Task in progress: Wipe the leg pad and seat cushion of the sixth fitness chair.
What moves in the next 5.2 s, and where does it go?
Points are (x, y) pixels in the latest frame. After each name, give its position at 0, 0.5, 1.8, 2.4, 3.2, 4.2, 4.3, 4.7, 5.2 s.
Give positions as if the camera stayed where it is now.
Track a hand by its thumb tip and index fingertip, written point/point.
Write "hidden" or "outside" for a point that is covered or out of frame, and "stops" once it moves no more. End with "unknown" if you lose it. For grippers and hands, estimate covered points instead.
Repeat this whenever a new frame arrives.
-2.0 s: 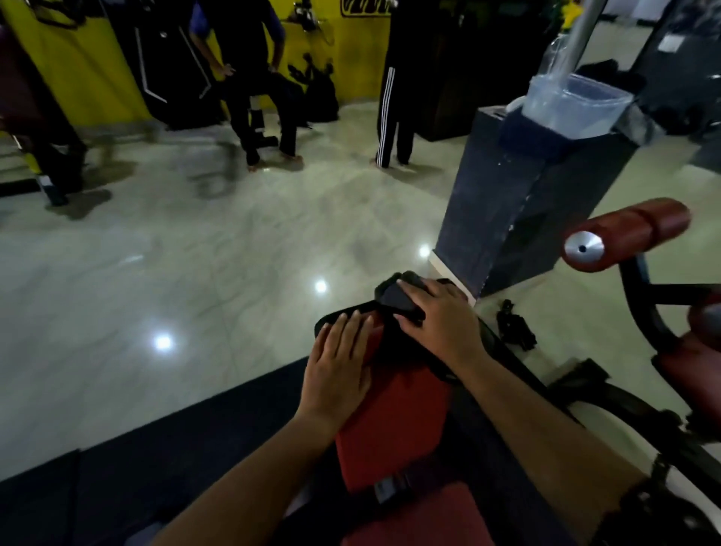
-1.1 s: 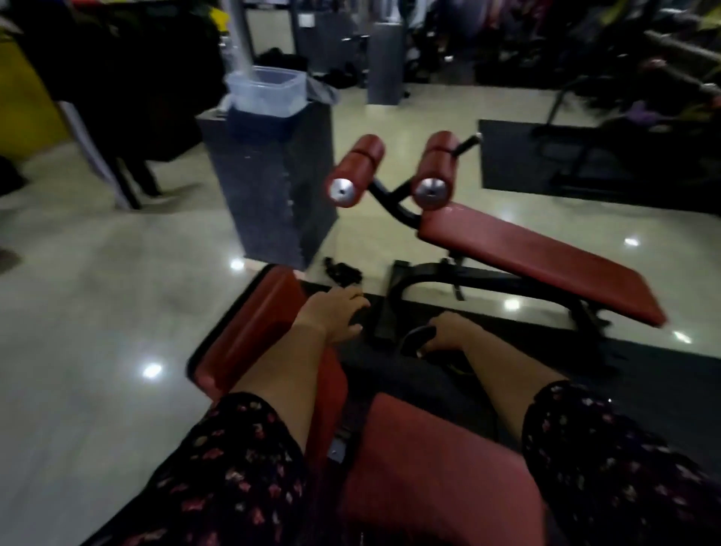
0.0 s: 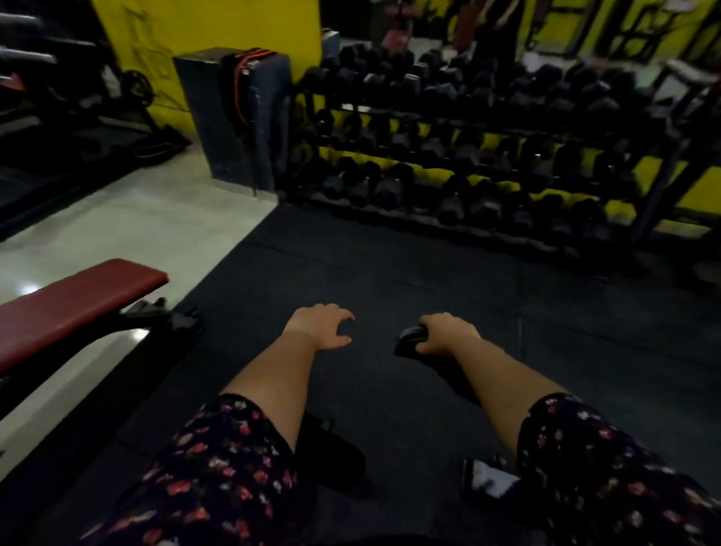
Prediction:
dark grey cleaning cloth: (415, 341) (493, 296) (412, 144) (310, 141) (173, 152) (31, 249) (4, 266) outside outside
left hand: (354, 338)/(356, 314) (446, 286)/(452, 273) (388, 146)/(383, 141) (289, 154)/(279, 152) (163, 168)/(143, 170) (45, 263)/(17, 280) (24, 282)/outside outside outside
right hand: (420, 345)/(423, 332) (496, 297)/(502, 291) (412, 142)/(408, 139) (310, 138)/(305, 135) (172, 151)/(162, 150) (36, 243)/(9, 252) (14, 258)/outside outside outside

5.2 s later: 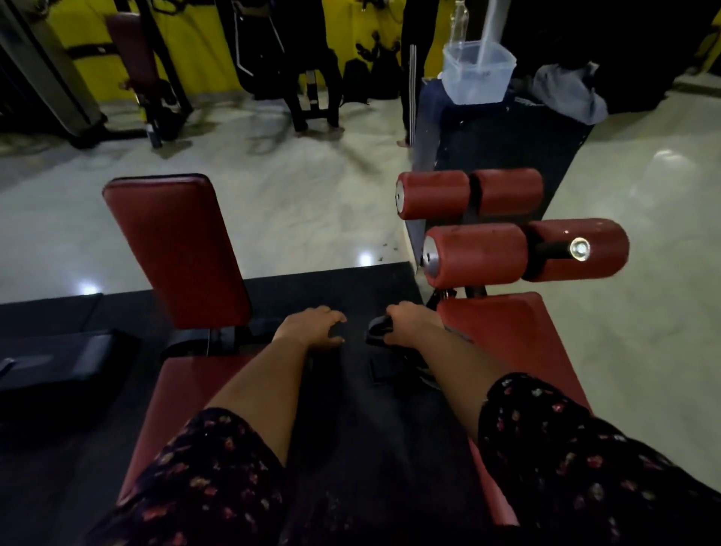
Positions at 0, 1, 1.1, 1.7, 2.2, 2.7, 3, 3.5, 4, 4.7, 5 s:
dark grey cleaning cloth: (382, 331) (334, 193) (336, 183) (378, 150) (413, 151) (421, 160) (409, 170) (375, 185) (380, 175) (418, 158) (420, 189)
left hand: (341, 336)/(343, 313) (311, 194)/(315, 185) (313, 186)/(318, 178) (354, 155)/(359, 151) (391, 141)/(401, 138) (408, 150)/(422, 154) (411, 162)/(426, 166) (394, 167)/(408, 174) (399, 162)/(412, 167) (451, 165)/(461, 171) (466, 172)/(478, 177)
right hand: (382, 334)/(389, 315) (337, 193)/(341, 186) (338, 184)/(343, 177) (377, 149)/(383, 146) (412, 147)/(422, 146) (419, 156)/(429, 163) (405, 168)/(414, 175) (370, 181)/(384, 189) (375, 172)/(379, 179) (415, 155)/(417, 160) (415, 184)/(426, 195)

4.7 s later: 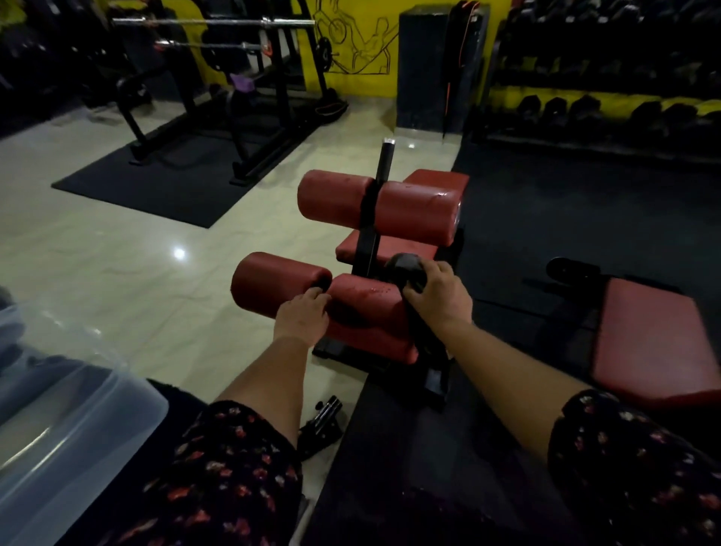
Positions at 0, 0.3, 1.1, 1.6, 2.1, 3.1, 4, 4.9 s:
dark grey cleaning cloth: (407, 276) (412, 280) (406, 291) (401, 336) (400, 280) (383, 280) (361, 279) (349, 265)
left hand: (326, 309)/(328, 290) (320, 290)/(324, 267) (319, 275)/(321, 265) stops
right hand: (405, 286)/(420, 261) (414, 287)/(415, 263) (407, 308)/(400, 274) (403, 371)/(381, 338) (397, 288)/(393, 265) (383, 289)/(375, 264) (364, 281)/(358, 261) (347, 268)/(343, 253)

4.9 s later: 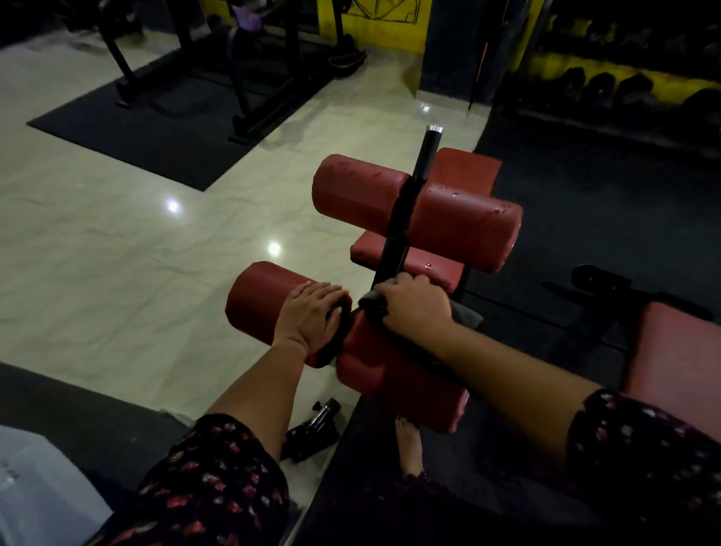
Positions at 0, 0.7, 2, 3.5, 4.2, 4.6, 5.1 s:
dark grey cleaning cloth: (381, 304) (383, 312) (448, 320) (484, 438) (384, 397) (410, 410) (363, 315)
left hand: (337, 307)/(341, 294) (338, 312)/(343, 295) (336, 313)/(340, 295) (339, 313)/(339, 296) (338, 310)/(346, 288) (341, 305)/(346, 288) (327, 310)/(311, 289)
right hand: (378, 310)/(374, 286) (378, 321)/(372, 299) (457, 327)/(450, 295) (473, 481)/(451, 460) (358, 360)/(345, 368) (354, 395)/(336, 372) (365, 314)/(343, 294)

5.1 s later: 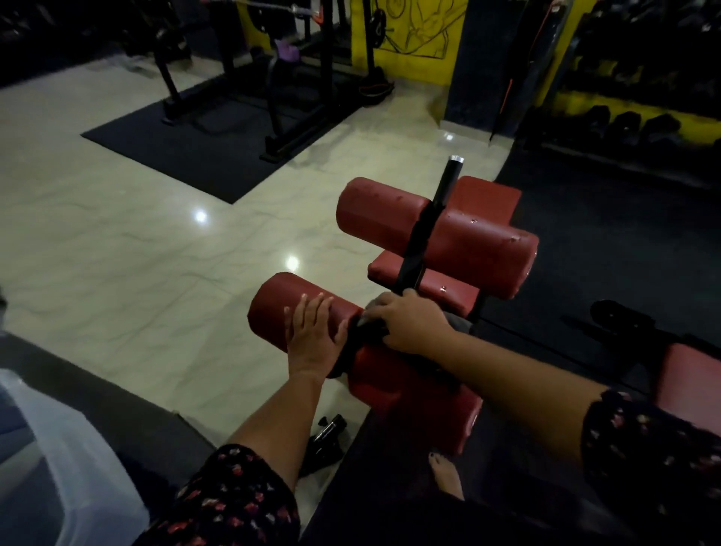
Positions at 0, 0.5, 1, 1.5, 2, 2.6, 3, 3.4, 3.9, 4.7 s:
dark grey cleaning cloth: (377, 329) (388, 313) (380, 284) (368, 301) (328, 291) (322, 278) (343, 297) (316, 273) (324, 285) (282, 285)
left hand: (344, 322)/(329, 301) (338, 316)/(309, 305) (386, 316)/(353, 304) (418, 345)/(402, 325) (409, 342)/(391, 328) (401, 336)/(348, 352) (401, 339)/(351, 341) (414, 333)/(368, 321) (407, 332)/(363, 330) (407, 338)/(367, 329)
right hand: (379, 328)/(360, 307) (400, 326)/(371, 309) (391, 291)/(366, 277) (375, 309)/(345, 290) (341, 296)/(307, 284) (309, 276)/(279, 267) (369, 308)/(335, 304) (315, 276)/(287, 286) (345, 303)/(321, 322) (307, 344)/(301, 352)

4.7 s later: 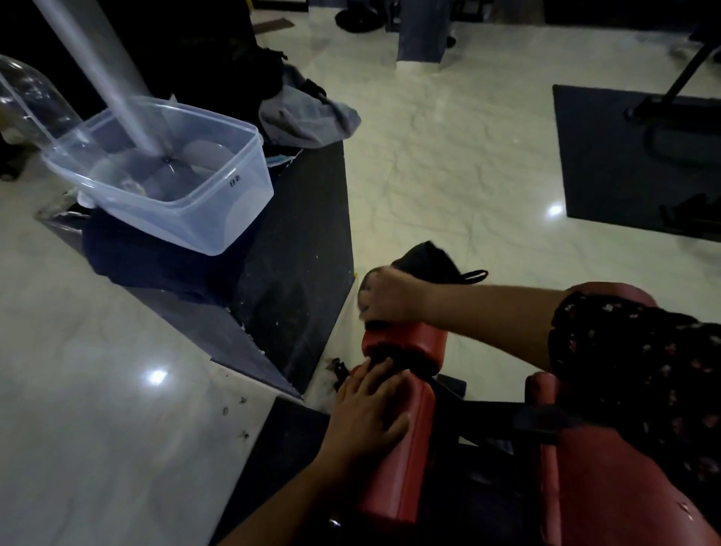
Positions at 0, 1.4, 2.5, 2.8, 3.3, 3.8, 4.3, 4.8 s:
dark grey cleaning cloth: (419, 268) (461, 283) (456, 361) (440, 358) (404, 300) (376, 295) (447, 359) (444, 390)
left hand: (408, 415)/(406, 367) (420, 370)/(398, 318) (419, 370)/(396, 322) (415, 398)/(373, 344) (413, 407)/(362, 354) (406, 406)/(358, 355) (411, 413)/(381, 353) (430, 398)/(425, 348)
right hand: (373, 314)/(369, 315) (454, 267)/(445, 256) (451, 374)/(447, 349) (443, 402)/(424, 356) (373, 345)/(350, 336) (362, 344)/(359, 346) (442, 399)/(426, 352) (442, 402)/(436, 387)

